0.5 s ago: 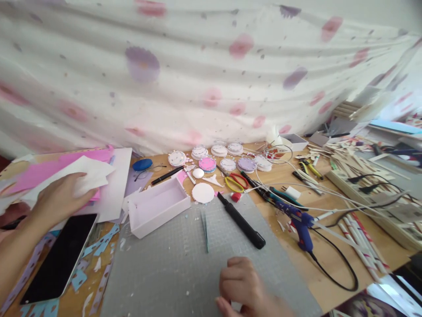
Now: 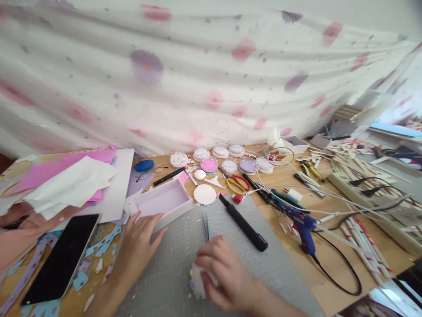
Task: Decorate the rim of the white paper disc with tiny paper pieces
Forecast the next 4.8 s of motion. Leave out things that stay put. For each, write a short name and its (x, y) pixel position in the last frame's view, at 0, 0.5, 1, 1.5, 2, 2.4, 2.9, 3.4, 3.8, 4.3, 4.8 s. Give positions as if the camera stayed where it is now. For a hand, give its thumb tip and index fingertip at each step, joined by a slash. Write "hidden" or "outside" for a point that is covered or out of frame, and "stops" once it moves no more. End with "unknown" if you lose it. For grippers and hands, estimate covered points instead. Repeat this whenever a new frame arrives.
pale pink open box: (162, 204) (170, 209) stops
teal tweezers: (207, 225) (214, 223) (228, 222) (232, 212) (232, 212) (233, 212) (227, 213) stops
left hand: (163, 226)/(163, 217) (163, 232)/(174, 229) stops
right hand: (205, 272)/(195, 267) (215, 229)/(208, 223) (226, 224)/(223, 213) (238, 205)/(232, 212) (235, 207)/(231, 211) (231, 210)/(229, 211) (226, 212)/(232, 215) stops

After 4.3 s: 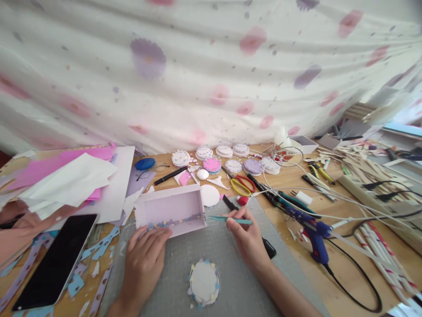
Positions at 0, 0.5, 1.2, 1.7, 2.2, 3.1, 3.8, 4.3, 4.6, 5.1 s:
white paper disc with pastel decorated rim: (204, 281) (204, 281) (204, 281) (204, 281) (204, 281) (204, 281) (204, 281) (200, 270) (198, 259) (198, 258)
teal tweezers: (232, 219) (232, 220) (230, 220) (201, 219) (191, 221) (215, 213) (235, 214) stops
left hand: (162, 237)/(173, 233) (164, 237)/(174, 234) (162, 238)/(173, 235) (162, 239)/(174, 235) (161, 239)/(174, 235) (163, 236)/(173, 231) (170, 232)/(175, 219) (198, 289)/(196, 252) (195, 273)/(191, 236) (195, 278)/(188, 230)
right hand: (229, 219)/(237, 221) (229, 218)/(238, 220) (224, 219)/(236, 221) (205, 224)/(204, 231) (195, 224)/(193, 229) (210, 213)/(221, 218) (232, 212)/(245, 217) (235, 217)/(245, 221) (236, 216)/(246, 220) (234, 215)/(244, 218)

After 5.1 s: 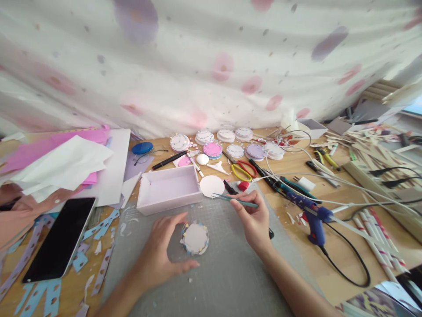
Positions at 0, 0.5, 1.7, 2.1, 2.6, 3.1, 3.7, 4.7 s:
pale pink open box: (169, 189) (169, 190) (169, 201) (169, 201) (169, 189) stops
teal tweezers: (235, 200) (234, 201) (188, 204) (192, 203) (230, 205) (231, 210) (221, 215) (214, 222)
left hand: (192, 258)/(185, 214) (168, 221)/(168, 206) (175, 231)/(168, 222) (176, 231)/(167, 222) (172, 217)/(168, 204) (184, 222)/(189, 218) (185, 220)/(190, 221) (186, 224)/(189, 224)
right hand: (233, 200)/(243, 203) (232, 202)/(243, 205) (196, 208)/(193, 214) (201, 204)/(200, 210) (228, 204)/(240, 209) (227, 209)/(238, 212) (219, 213)/(230, 215) (209, 220)/(221, 222)

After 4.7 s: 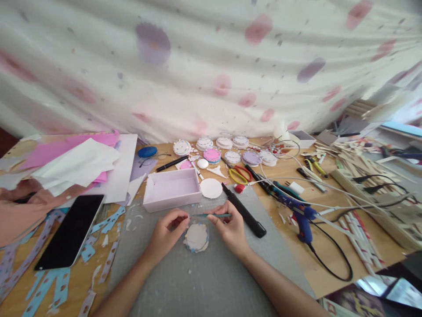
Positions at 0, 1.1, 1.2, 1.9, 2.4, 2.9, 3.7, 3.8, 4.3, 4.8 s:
teal tweezers: (213, 216) (217, 209) (218, 208) (218, 210) (215, 215) (215, 214) (215, 214) (215, 213) (215, 210) (221, 203)
left hand: (188, 219)/(191, 219) (187, 218)/(190, 219) (187, 218)/(190, 219) (188, 216)/(192, 217) (189, 217)/(192, 219) (190, 218)/(193, 222) (189, 218)/(192, 220) (189, 218)/(192, 220) (188, 217)/(192, 219) (196, 261)/(199, 215)
right hand: (209, 213)/(219, 217) (215, 208)/(224, 210) (215, 207)/(224, 210) (215, 209)/(225, 212) (212, 213)/(223, 214) (212, 212)/(223, 214) (212, 212)/(223, 212) (212, 211)/(223, 212) (213, 208)/(224, 211) (223, 202)/(233, 205)

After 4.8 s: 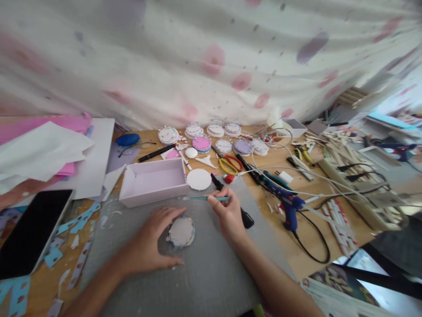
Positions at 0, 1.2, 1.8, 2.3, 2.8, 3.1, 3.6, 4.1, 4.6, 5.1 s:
teal tweezers: (208, 198) (218, 201) (191, 240) (159, 305) outside (151, 292) (163, 265) stops
blue hot glue gun: (289, 204) (289, 204) (289, 204) (289, 204) (289, 205) (299, 202) (213, 213) (210, 214) (211, 216) (212, 217)
tiny lilac paper piece: (185, 198) (193, 201) (172, 224) (139, 257) (136, 258) (153, 238) (167, 224) (173, 226) stops
left hand: (180, 260)/(185, 212) (180, 248)/(176, 203) (155, 258)/(167, 264) (156, 277)/(159, 299) (142, 283)/outside (158, 257)/(153, 288) (172, 235)/(167, 264) (174, 238)/(167, 269) stops
right hand: (210, 198)/(221, 200) (220, 200)/(230, 201) (197, 251)/(199, 267) (215, 292)/(195, 301) (274, 208)/(284, 214) (280, 202)/(293, 208) (212, 221)/(220, 230) (212, 221)/(219, 233) stops

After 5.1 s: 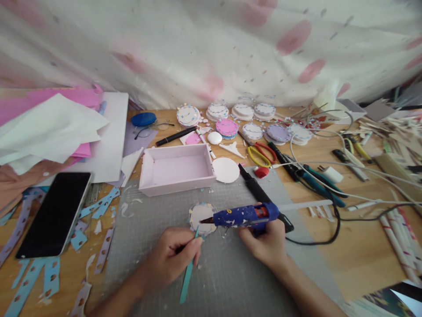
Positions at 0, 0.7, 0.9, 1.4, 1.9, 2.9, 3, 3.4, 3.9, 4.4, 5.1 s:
teal tweezers: (189, 266) (188, 265) (189, 266) (189, 266) (188, 267) outside outside (236, 314) (271, 244) (257, 255) (252, 248)
blue hot glue gun: (247, 217) (248, 215) (247, 216) (247, 217) (269, 218) (339, 223) stops
tiny lilac paper piece: (199, 222) (198, 222) (199, 222) (199, 222) (197, 222) (193, 268) (198, 261) (226, 237) (230, 225) (218, 238) (214, 235)
left hand: (199, 239)/(191, 269) (200, 237)/(191, 269) (200, 237)/(191, 268) (200, 237)/(191, 267) (200, 239)/(191, 269) (199, 300)/outside (207, 292)/outside (235, 261)/(220, 301) (200, 242)/(203, 208) (202, 235)/(200, 202) (200, 233)/(199, 202)
right hand: (244, 223)/(250, 231) (246, 221)/(253, 234) (245, 222)/(253, 234) (245, 223)/(247, 229) (250, 218)/(256, 217) (349, 258)/(366, 252) (341, 279)/(364, 283) (231, 300)/outside (261, 234)/(272, 239) (247, 246)/(257, 250) (241, 242)/(252, 246)

